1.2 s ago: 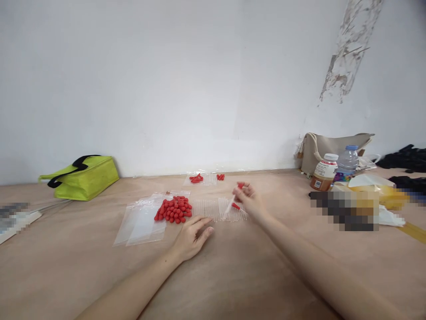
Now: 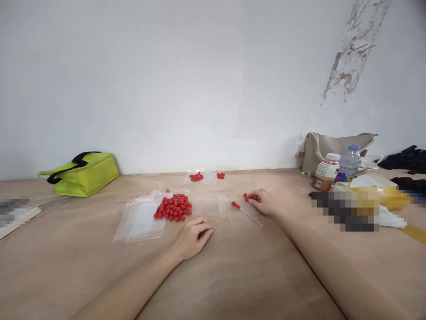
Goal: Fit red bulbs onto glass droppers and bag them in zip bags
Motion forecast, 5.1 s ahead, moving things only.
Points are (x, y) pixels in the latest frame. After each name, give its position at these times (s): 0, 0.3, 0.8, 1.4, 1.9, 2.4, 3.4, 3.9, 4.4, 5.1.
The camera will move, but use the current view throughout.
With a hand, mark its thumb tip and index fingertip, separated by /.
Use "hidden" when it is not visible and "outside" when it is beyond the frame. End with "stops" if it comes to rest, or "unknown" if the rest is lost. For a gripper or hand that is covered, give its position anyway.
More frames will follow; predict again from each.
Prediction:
glass dropper with red bulb: (245, 212) (245, 212) (243, 211) (264, 201) (259, 204) stops
clear glass dropper tube: hidden hidden hidden hidden hidden hidden (260, 235) (270, 239) (231, 217) (231, 220)
red rubber bulb: hidden hidden hidden hidden hidden hidden hidden hidden (183, 208) (194, 217)
left hand: (211, 230)/(215, 232) (211, 230)/(215, 232) (212, 230)/(216, 233) (211, 230)/(215, 233) (211, 230)/(215, 233) (211, 230)/(214, 234) (211, 231)/(215, 234) (207, 225)/(206, 229) (185, 207)/(187, 208) (194, 209)/(196, 210)
right hand: (251, 200)/(249, 198) (251, 202)/(247, 200) (243, 204)/(249, 205) (262, 197)/(265, 202) (258, 201)/(262, 205) (257, 198)/(259, 199) (257, 234)/(264, 229) (266, 237)/(271, 237) (231, 218)/(227, 218) (231, 222)/(227, 222)

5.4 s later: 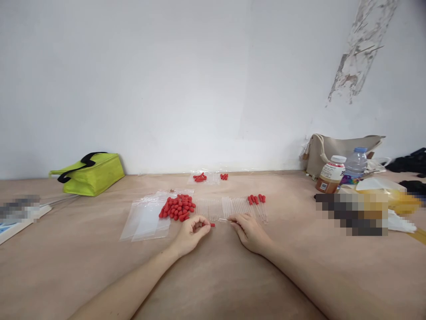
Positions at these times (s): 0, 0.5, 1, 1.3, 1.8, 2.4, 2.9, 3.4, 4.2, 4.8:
clear glass dropper tube: (231, 221) (226, 225) (225, 228) (225, 231) (226, 234) (239, 208) (263, 208) hidden hidden hidden
red rubber bulb: (211, 225) (208, 225) (209, 229) (210, 233) (211, 236) (231, 197) (258, 196) (259, 196) hidden hidden
glass dropper with red bulb: hidden hidden hidden hidden hidden hidden hidden hidden (280, 205) (270, 204)
clear glass dropper tube: hidden hidden hidden hidden hidden hidden hidden (252, 211) (254, 201) (276, 196)
left hand: (210, 227)/(209, 228) (211, 228)/(214, 221) (213, 229)/(216, 232) (214, 233)/(217, 236) (216, 236)/(217, 241) (208, 230)/(209, 213) (208, 234)/(212, 232) (209, 233)/(212, 233) (186, 214)/(183, 215) (187, 213)/(186, 212)
right hand: (234, 223)/(228, 223) (229, 227)/(224, 228) (228, 229)/(221, 230) (228, 230)/(224, 234) (226, 234)/(222, 238) (243, 210)/(242, 213) (261, 203)/(262, 201) (254, 208)/(255, 211) (256, 200)/(257, 205) (278, 194)/(276, 199)

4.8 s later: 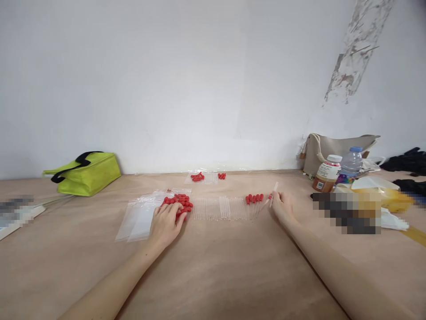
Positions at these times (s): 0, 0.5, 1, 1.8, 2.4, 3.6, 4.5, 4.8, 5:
glass dropper with red bulb: (267, 203) (263, 202) (261, 195) (263, 199) (268, 202) (268, 202) hidden hidden hidden
clear glass dropper tube: (274, 196) (269, 193) (261, 187) (265, 195) (223, 222) (225, 235) (267, 203) (265, 207) (269, 208)
red rubber bulb: (179, 212) (202, 221) (204, 221) (202, 223) (207, 223) (211, 235) (263, 192) (264, 195) (265, 196)
left hand: (184, 213)/(183, 212) (201, 223)/(207, 219) (203, 224)/(208, 223) (203, 225)/(207, 224) (210, 226)/(212, 225) (215, 238)/(216, 241) (208, 232)/(213, 228) stops
right hand: (275, 193)/(273, 199) (269, 191)/(267, 195) (260, 184)/(259, 187) (266, 186)/(266, 189) (229, 225)/(222, 225) (227, 235)/(225, 241) (267, 199)/(267, 198) (264, 200)/(266, 200) (271, 199)/(273, 198)

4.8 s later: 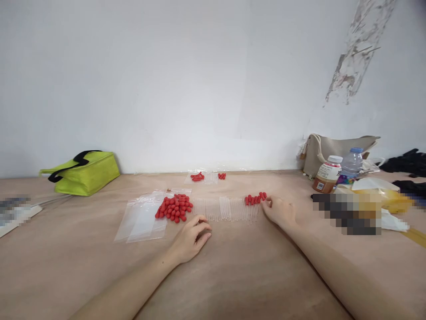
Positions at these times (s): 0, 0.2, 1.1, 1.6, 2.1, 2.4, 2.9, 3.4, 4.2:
clear glass dropper tube: hidden hidden (236, 209) (231, 210) (236, 206) (242, 209) (228, 224) (224, 228) (225, 234)
red rubber bulb: hidden hidden hidden (183, 208) (189, 206) (192, 202) (207, 224) (209, 227) (211, 235)
left hand: (208, 233)/(212, 232) (208, 234)/(212, 232) (208, 233)/(210, 234) (188, 210)/(188, 208) (190, 209)/(192, 210) (195, 205)/(196, 207) (207, 225)/(207, 218) (210, 228)/(215, 229) (215, 237)/(217, 239)
right hand: (265, 201)/(266, 201) (271, 200)/(273, 198) (237, 206)/(240, 209) (232, 208)/(234, 207) (237, 203)/(239, 206) (243, 209)/(241, 210) (233, 227)/(229, 229) (231, 230)/(228, 233) (231, 234)/(231, 239)

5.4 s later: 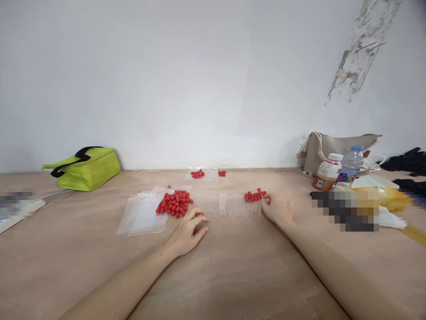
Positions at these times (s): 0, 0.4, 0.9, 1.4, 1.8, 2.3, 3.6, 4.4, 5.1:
clear glass dropper tube: hidden hidden (248, 206) (247, 207) (244, 205) (251, 206) (220, 221) (222, 229) (257, 196)
red rubber bulb: hidden hidden hidden hidden (189, 200) (192, 194) (205, 218) (207, 231) (249, 185)
left hand: (205, 228)/(210, 222) (206, 228)/(210, 226) (206, 229)/(210, 228) (196, 215)/(197, 212) (189, 200)/(192, 200) (194, 198)/(195, 200) (208, 222)/(211, 223) (213, 232)/(213, 235) (205, 228)/(209, 225)
right hand: (265, 200)/(265, 200) (265, 202)/(263, 200) (251, 204)/(248, 205) (250, 204)/(249, 206) (248, 204)/(247, 203) (252, 200)/(253, 204) (228, 223)/(220, 224) (225, 229)/(225, 235) (255, 196)/(254, 199)

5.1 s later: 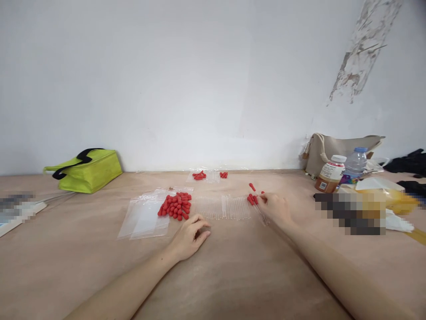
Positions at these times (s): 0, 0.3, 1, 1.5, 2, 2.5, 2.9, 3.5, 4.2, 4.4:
red rubber bulb: (252, 187) (259, 192) stops
clear glass dropper tube: hidden hidden (250, 209) (252, 203) (234, 209) (226, 218) (224, 222) (225, 231) (223, 227) (227, 219)
red rubber bulb: hidden hidden hidden (185, 215) (204, 220) (209, 219) (209, 221) (212, 231) (210, 228) (213, 215)
left hand: (208, 232)/(212, 228) (208, 232)/(211, 231) (209, 231)/(212, 230) (185, 219)/(188, 220) (205, 219)/(207, 218) (207, 221)/(213, 217) (212, 223)/(214, 222) (216, 233)/(216, 235) (213, 230)/(215, 230) (209, 227)/(212, 214)
right hand: (258, 198)/(257, 202) (264, 202)/(264, 200) (253, 204)/(252, 207) (253, 201)/(255, 205) (241, 215)/(234, 210) (234, 221)/(229, 222) (232, 224)/(227, 225) (232, 229)/(231, 233) (226, 229)/(228, 232) (233, 221)/(233, 223)

